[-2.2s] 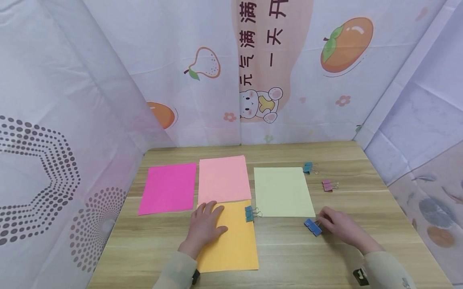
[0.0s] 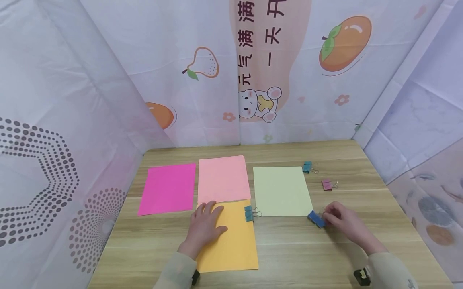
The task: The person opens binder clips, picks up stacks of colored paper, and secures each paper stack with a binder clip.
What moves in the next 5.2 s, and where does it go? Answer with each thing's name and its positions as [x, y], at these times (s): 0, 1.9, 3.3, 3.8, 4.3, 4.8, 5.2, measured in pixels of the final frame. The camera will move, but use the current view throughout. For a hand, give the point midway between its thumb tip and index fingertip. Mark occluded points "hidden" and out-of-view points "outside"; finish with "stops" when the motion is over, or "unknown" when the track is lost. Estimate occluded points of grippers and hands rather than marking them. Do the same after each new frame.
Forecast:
blue binder clip: [316, 219] [329, 203] stops
right hand: [325, 218] [335, 214] [336, 219] [336, 221] [336, 220] [338, 219] [340, 217]

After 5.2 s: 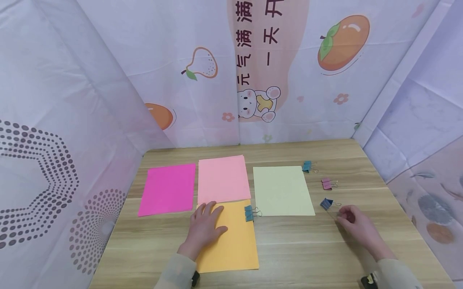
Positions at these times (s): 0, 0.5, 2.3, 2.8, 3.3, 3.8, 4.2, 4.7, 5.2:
right hand: [340, 217] [342, 215] [338, 212] [337, 211] [335, 211] [333, 211] stops

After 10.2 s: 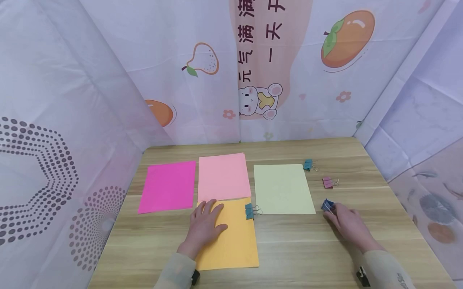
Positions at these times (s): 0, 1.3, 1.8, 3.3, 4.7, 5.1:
left hand: [222, 218] [225, 214] [246, 193] [267, 181] stops

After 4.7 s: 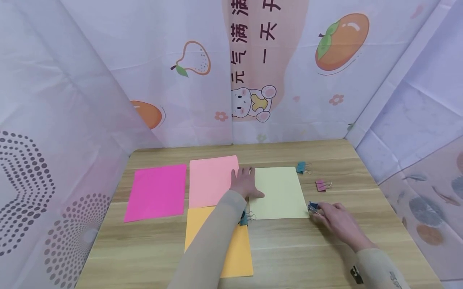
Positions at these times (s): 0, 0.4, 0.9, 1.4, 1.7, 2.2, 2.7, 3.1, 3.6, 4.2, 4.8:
blue binder clip: [314, 207] [315, 208] [313, 208] [313, 209] [314, 209] [314, 210] [313, 207] [313, 206] [313, 203] [318, 200] [319, 195]
left hand: [258, 182] [259, 182] [260, 187] [256, 182] [249, 178] [250, 183] [253, 185] [253, 182] stops
right hand: [317, 216] [317, 216] [315, 217] [315, 217] [316, 218] [316, 218] [315, 217] [315, 216] [315, 212] [320, 208] [322, 203]

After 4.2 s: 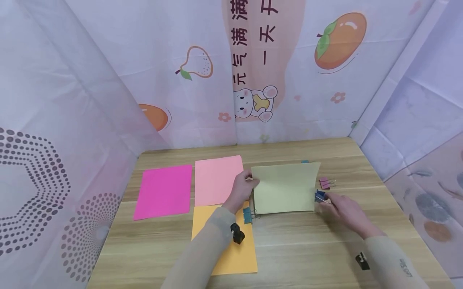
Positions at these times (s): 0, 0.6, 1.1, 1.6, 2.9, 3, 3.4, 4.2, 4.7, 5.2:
blue binder clip: [320, 197] [322, 192] [322, 191] [321, 191] [317, 191] [317, 191] [316, 190] [313, 189] [311, 189] [308, 187]
right hand: [323, 205] [325, 200] [325, 197] [325, 198] [322, 199] [321, 199] [319, 198] [314, 197] [311, 193] [308, 191]

